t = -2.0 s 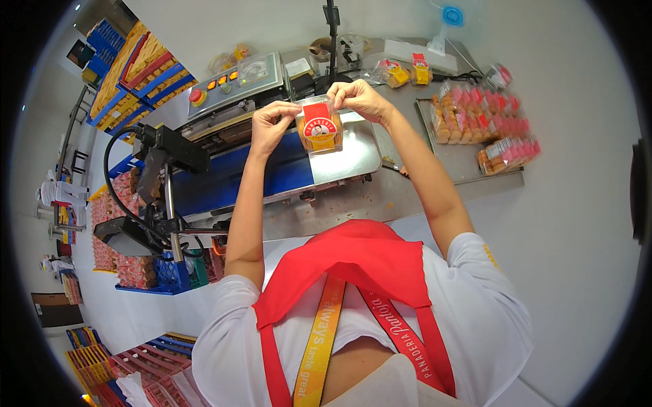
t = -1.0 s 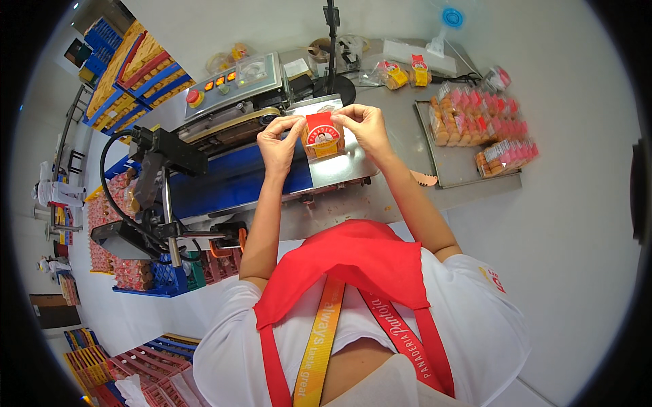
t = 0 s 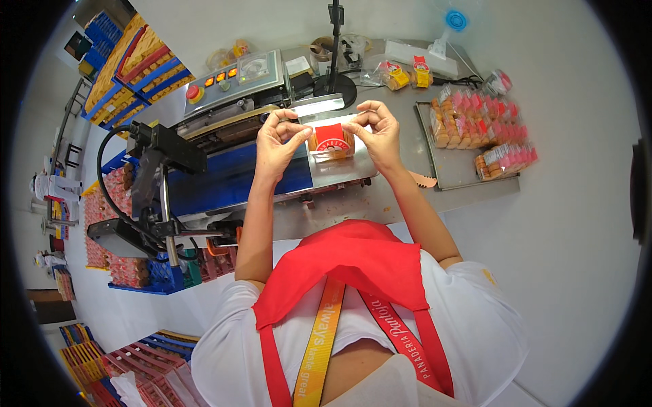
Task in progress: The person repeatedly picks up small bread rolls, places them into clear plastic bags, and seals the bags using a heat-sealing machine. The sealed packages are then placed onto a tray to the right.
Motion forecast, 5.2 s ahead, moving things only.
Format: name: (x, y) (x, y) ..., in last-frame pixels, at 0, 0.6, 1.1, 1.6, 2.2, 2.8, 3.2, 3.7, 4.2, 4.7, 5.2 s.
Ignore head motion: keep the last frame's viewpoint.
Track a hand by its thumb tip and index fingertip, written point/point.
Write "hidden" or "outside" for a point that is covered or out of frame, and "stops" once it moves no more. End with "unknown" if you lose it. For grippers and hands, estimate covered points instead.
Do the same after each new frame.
clear bag of bread rolls with red and yellow label: (331, 141) (329, 128) (325, 128) (301, 143) (279, 140) (214, 173) stops
clear bag of bread rolls with red and yellow label: (489, 164) (489, 164) (489, 164) (489, 164) (494, 165) (422, 119) (345, 108) (326, 120) (329, 128) (329, 130) (328, 144)
left hand: (309, 129)/(297, 116) (306, 106)/(302, 98) (306, 108)/(306, 103) (299, 157)/(289, 127) (261, 162)/(254, 140) (411, 137)/(405, 99) (328, 108)/(329, 88) (318, 126)/(302, 110) (311, 119)/(311, 116) (312, 115)/(313, 111) (310, 122)/(305, 107)
right hand: (346, 123)/(353, 108) (337, 103)/(347, 95) (325, 107)/(330, 103) (286, 121)/(292, 115) (504, 160)/(509, 160) (420, 92)/(426, 89) (362, 108)/(401, 48) (343, 122)/(357, 108) (345, 115)/(345, 113) (346, 109)/(345, 107) (348, 116)/(353, 102)

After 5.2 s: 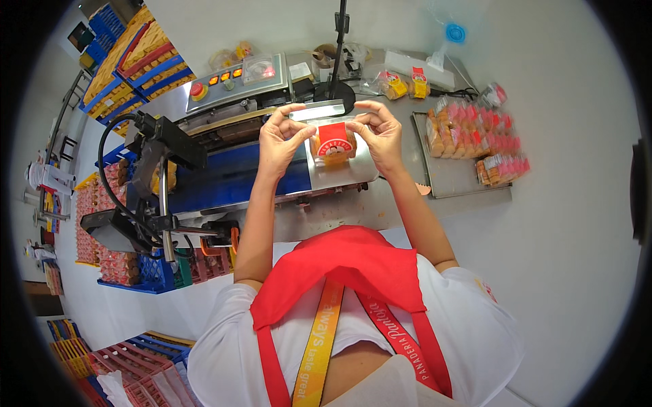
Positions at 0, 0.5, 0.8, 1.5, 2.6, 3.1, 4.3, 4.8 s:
clear bag of bread rolls with red and yellow label: (333, 143) (328, 130) (326, 137) (289, 141) (242, 162) stops
clear bag of bread rolls with red and yellow label: hidden (438, 138) (438, 138) (438, 138) (327, 103) (324, 121) (325, 125) (325, 129)
left hand: (312, 125)/(308, 110) (307, 108)/(305, 105) (304, 112)/(304, 108) (272, 160)/(265, 137) (307, 103)/(329, 95) (313, 129)/(304, 114) (308, 115)/(309, 111) (309, 119)/(309, 115)
right hand: (350, 121)/(354, 108) (334, 106)/(338, 103) (313, 118)/(319, 114) (365, 108)/(371, 100) (378, 100)/(399, 64) (342, 123)/(349, 114) (351, 113)/(344, 113) (343, 114)/(345, 110)

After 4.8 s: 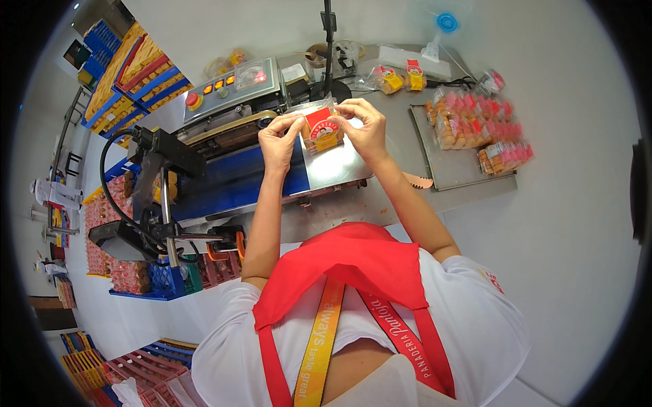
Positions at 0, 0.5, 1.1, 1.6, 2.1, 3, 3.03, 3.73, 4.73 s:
clear bag of bread rolls with red and yellow label: (322, 129) (322, 131) (319, 132) (321, 133) (321, 132) (319, 131) (319, 130) (299, 141) (168, 190)
clear bag of bread rolls with red and yellow label: (446, 132) (446, 132) (446, 132) (446, 132) (446, 132) (446, 132) (446, 132) (446, 132) (403, 119)
left hand: (302, 121)/(302, 117) (301, 124)/(301, 118) (297, 120)/(296, 114) (299, 122)/(298, 116) (299, 122)/(297, 116) (302, 113)/(296, 108) (303, 113)/(297, 108) (298, 151)/(290, 129) (403, 144)/(391, 101)
right hand: (335, 114)/(337, 109) (333, 112)/(331, 113) (338, 115)/(330, 114) (330, 115)/(330, 115) (333, 114)/(331, 114) (330, 109)/(337, 102) (331, 109)/(336, 104) (290, 127)/(295, 120) (407, 91)/(414, 94)

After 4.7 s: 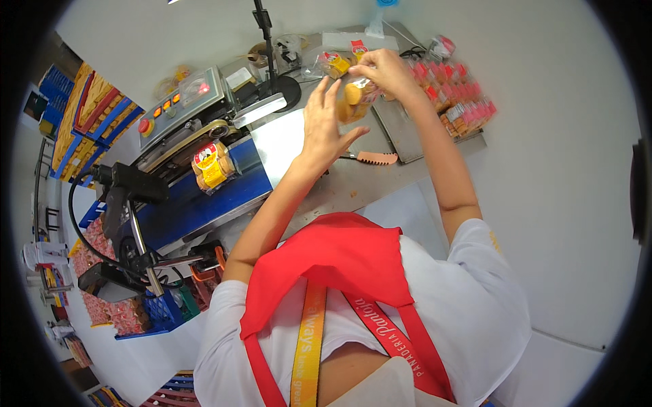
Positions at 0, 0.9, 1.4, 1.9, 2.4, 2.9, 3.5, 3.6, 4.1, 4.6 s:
clear bag of bread rolls with red and yellow label: (354, 99) (270, 114) (273, 125) (269, 128) (268, 126) (263, 137) (264, 142) (267, 143) (275, 128) (272, 133)
left hand: (358, 123)/(337, 83) (260, 122)/(249, 118) (252, 118)/(252, 116) (249, 114)/(250, 111) (251, 114)/(250, 108) (250, 127)/(248, 126) (248, 133)/(244, 132) (250, 125)/(244, 120) (255, 115)/(252, 110) (251, 115)/(252, 112)
right hand: (354, 70)/(362, 72) (287, 114)/(290, 103) (285, 102)/(286, 102) (288, 102)/(284, 101) (286, 97)/(287, 96) (288, 110)/(302, 92) (287, 114)/(301, 93) (285, 108)/(298, 87) (283, 97)/(282, 93) (265, 118)/(261, 112)

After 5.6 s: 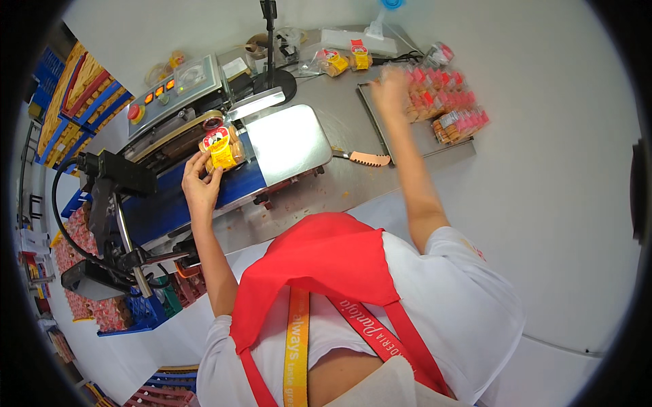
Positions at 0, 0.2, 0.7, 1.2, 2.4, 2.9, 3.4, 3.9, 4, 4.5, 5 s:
clear bag of bread rolls with red and yellow label: (222, 149) (215, 148) (179, 173) (179, 173) (179, 173) (179, 173) hidden hidden hidden hidden hidden
clear bag of bread rolls with red and yellow label: (416, 108) (416, 111) (341, 96) (280, 101) (281, 124) (282, 124) (274, 124) (275, 123) (274, 124) (244, 145) (219, 151)
left hand: (218, 167)/(209, 151) (213, 164)/(201, 147) (335, 95)/(325, 79) (266, 111)/(257, 92) (261, 114)/(260, 111) (261, 113)/(259, 107) (249, 107)/(246, 97) (248, 107)/(247, 104) (246, 108)/(247, 104) (239, 154)/(226, 130) (214, 166)/(201, 146)
right hand: (370, 86)/(379, 73) (416, 102)/(421, 96) (349, 65)/(351, 56) (293, 115)/(314, 81) (294, 103)/(294, 105) (295, 103)/(295, 100) (277, 97)/(287, 85) (275, 99)/(278, 97) (266, 106)/(266, 102) (228, 131)/(230, 117) (396, 73)/(401, 70)

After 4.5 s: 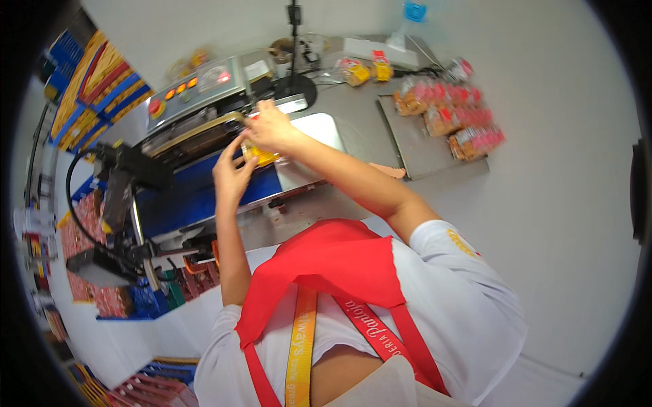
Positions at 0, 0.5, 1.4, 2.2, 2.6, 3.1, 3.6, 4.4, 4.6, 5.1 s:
clear bag of bread rolls with red and yellow label: (261, 149) (235, 153) (131, 204) stops
clear bag of bread rolls with red and yellow label: (405, 100) (407, 98) (321, 102) (297, 123) (301, 133) (300, 132) (300, 131) (300, 139) stops
left hand: (256, 158)/(244, 133) (230, 168)/(219, 147) (288, 90)/(302, 79) (283, 120)/(275, 108) (283, 121)/(282, 118) (281, 116)/(281, 113) (282, 118)/(282, 115) (289, 115)/(286, 113) (287, 121)/(289, 117) (288, 126)/(291, 119)
right hand: (247, 135)/(249, 121) (414, 86)/(419, 83) (342, 83)/(369, 23) (313, 114)/(316, 100) (317, 113)/(316, 111) (321, 109)/(319, 110) (319, 106)/(317, 105) (327, 105)/(327, 106) (324, 105)/(325, 106) (330, 110)/(329, 109)

